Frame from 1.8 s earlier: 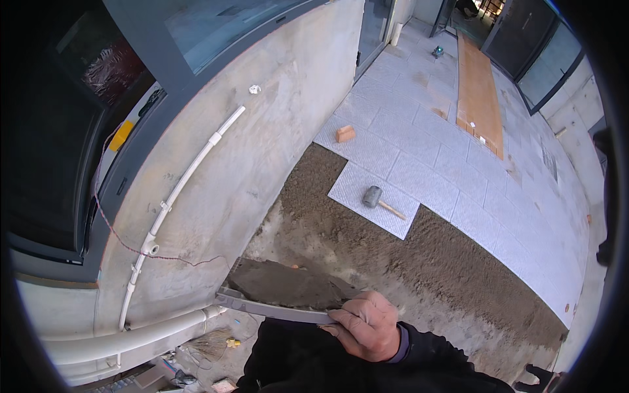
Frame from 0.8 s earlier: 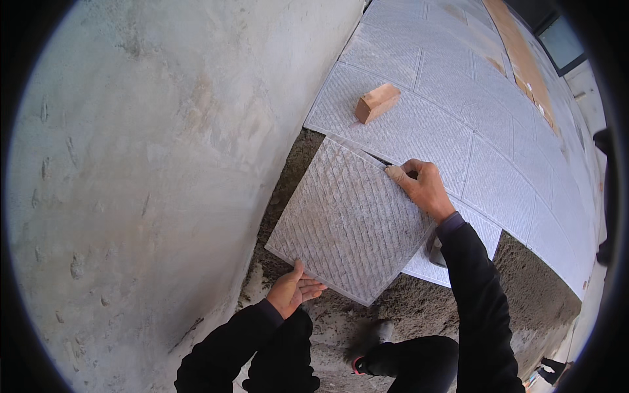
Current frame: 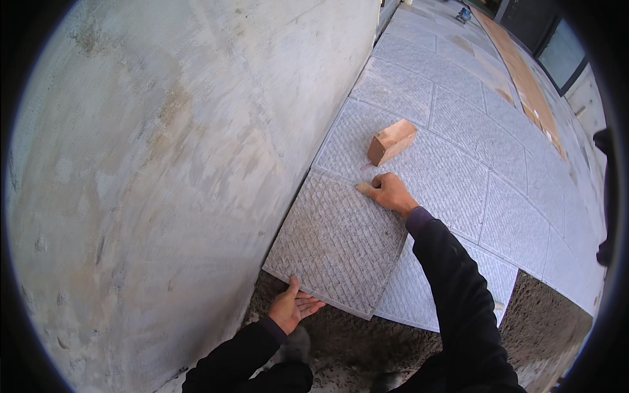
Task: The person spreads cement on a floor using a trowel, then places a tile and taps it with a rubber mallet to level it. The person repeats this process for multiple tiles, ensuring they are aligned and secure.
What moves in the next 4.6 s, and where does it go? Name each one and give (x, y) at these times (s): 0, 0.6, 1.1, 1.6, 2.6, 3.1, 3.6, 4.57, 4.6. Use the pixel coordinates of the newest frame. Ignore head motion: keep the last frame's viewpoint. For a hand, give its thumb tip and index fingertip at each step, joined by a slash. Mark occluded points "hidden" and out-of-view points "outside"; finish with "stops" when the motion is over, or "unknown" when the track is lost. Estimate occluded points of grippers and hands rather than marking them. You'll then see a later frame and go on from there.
rubber mallet with wooden handle: (462, 294) (462, 294) (462, 294) (462, 294) (342, 254) (331, 230) (353, 223) (336, 238) (333, 237)
left hand: (293, 276)/(307, 296) (286, 275)/(306, 294) (278, 275)/(296, 295) (300, 286)/(295, 286) (325, 281)/(312, 238) (327, 283)/(313, 242) (334, 280)/(311, 244) (324, 290)/(298, 266) (324, 290)/(298, 266)
right hand: (359, 189)/(373, 193) (355, 190)/(370, 191) (445, 230)/(445, 224) (487, 319)/(493, 301) (382, 298)/(388, 304) (358, 276)/(366, 282) (371, 266)/(379, 276) (368, 276)/(381, 284) (368, 277)/(381, 284)

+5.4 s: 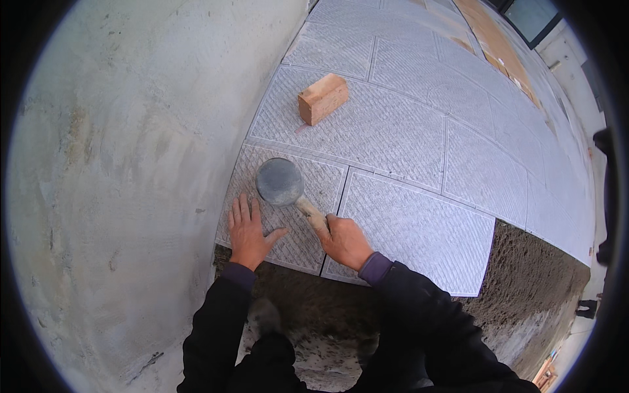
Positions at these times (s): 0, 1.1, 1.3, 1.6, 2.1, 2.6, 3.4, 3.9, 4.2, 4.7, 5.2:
rubber mallet with wooden handle: (279, 182) (268, 178) (271, 175) (263, 196) (259, 194) (275, 182) (295, 185) (414, 219) (418, 226) stops
left hand: (283, 229)/(253, 199) (286, 231)/(256, 200) (287, 235)/(255, 206) (284, 260)/(254, 235) (279, 261)/(251, 235) (283, 265)/(251, 236) (255, 258)/(244, 254) (250, 253)/(254, 259) (252, 250)/(255, 258) stops
right hand: (312, 223)/(328, 231) (299, 212)/(315, 220) (303, 210)/(320, 219) (299, 225)/(320, 234) (294, 225)/(313, 233) (301, 216)/(314, 236) (322, 224)/(332, 246) (430, 263)/(441, 269) (429, 272)/(445, 271) (293, 168)/(302, 158) (283, 158)/(293, 151)

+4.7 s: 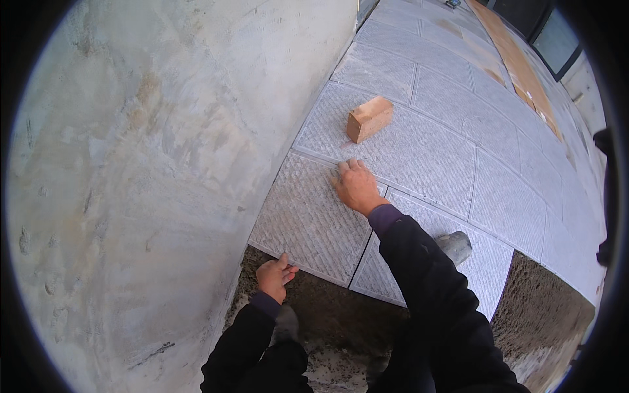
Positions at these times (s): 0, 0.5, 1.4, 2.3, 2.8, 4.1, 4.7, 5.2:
left hand: (284, 254)/(285, 262) (286, 257)/(285, 266) (270, 291)/(283, 274) (333, 91)/(327, 89) (330, 90)/(327, 89) (289, 156)/(287, 157) (282, 150)/(279, 150) (308, 164)/(302, 166)
right hand: (334, 181)/(343, 173) (324, 171)/(334, 166) (321, 260)/(320, 253) (438, 233)/(443, 236) (438, 234)/(444, 236) (442, 229)/(445, 233) (436, 228)/(440, 235) (466, 225)/(467, 226)

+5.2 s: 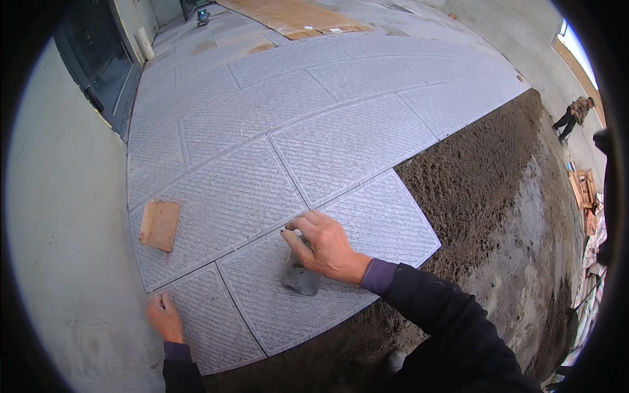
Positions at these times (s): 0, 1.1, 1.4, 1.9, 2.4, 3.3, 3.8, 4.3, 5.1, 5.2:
left hand: (164, 294)/(164, 298) (336, 251)/(316, 228) (332, 256)/(313, 234) (333, 256)/(314, 237) (332, 256)/(313, 239) (335, 251)/(316, 234) (309, 296)/(292, 281) (260, 329)/(249, 320) (237, 359)/(249, 367) (232, 365)/(249, 373)
right hand: (287, 236)/(293, 232) (397, 146)/(401, 149) (352, 112)/(351, 110) (335, 114)/(336, 115) (336, 115)/(339, 116) (283, 175)/(288, 181) (220, 246)/(228, 246) (219, 246)/(229, 241) (215, 246)/(229, 251) (214, 246)/(227, 251)

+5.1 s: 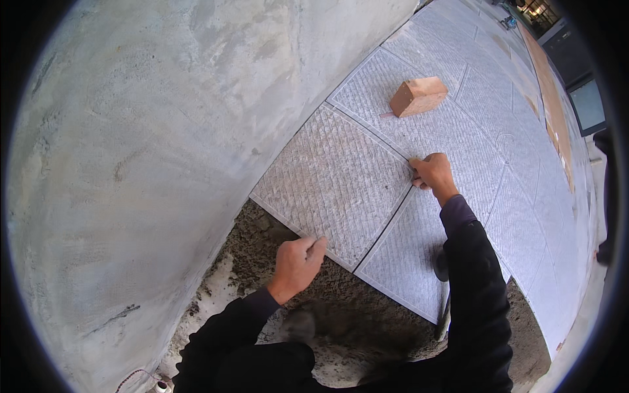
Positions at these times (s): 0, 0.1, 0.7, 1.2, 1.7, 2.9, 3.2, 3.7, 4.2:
rubber mallet with wooden handle: (450, 261) (450, 261) (450, 261) (450, 261) (450, 261) (450, 261) (458, 259) (362, 170) (420, 255)
left hand: (325, 242)/(317, 257) (305, 238)/(303, 258) (286, 216)/(286, 238) (358, 198)/(342, 199) (402, 163)/(396, 161) (293, 213)/(290, 235) (298, 216)/(296, 236) (299, 219)/(297, 240) (299, 192)/(285, 192)
right hand: (416, 160)/(417, 175) (416, 159)/(416, 173) (490, 199)/(484, 209) (493, 252)/(488, 269) (499, 265)/(492, 278) (447, 296)/(458, 293) (451, 282)/(455, 287) (381, 206)/(397, 232) (429, 287)/(443, 291)

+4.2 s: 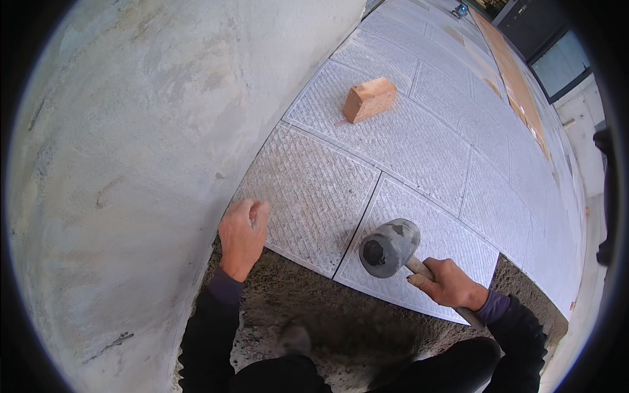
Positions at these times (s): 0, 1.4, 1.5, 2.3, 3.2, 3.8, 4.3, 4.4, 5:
rubber mallet with wooden handle: (389, 248) (540, 293) (548, 298) (534, 303) (533, 296) (532, 297) (532, 295) (537, 295) (469, 290)
left hand: (267, 209)/(255, 212) (350, 257)/(363, 228) (351, 260)/(365, 231) unknown
right hand: (410, 279)/(427, 280) (505, 304)/(496, 304) (514, 306)/(505, 308) (523, 290)/(515, 298) (522, 282)/(514, 291) (521, 284)/(513, 293) (522, 281)/(516, 289) (526, 281)/(519, 290) (453, 304)/(457, 308)

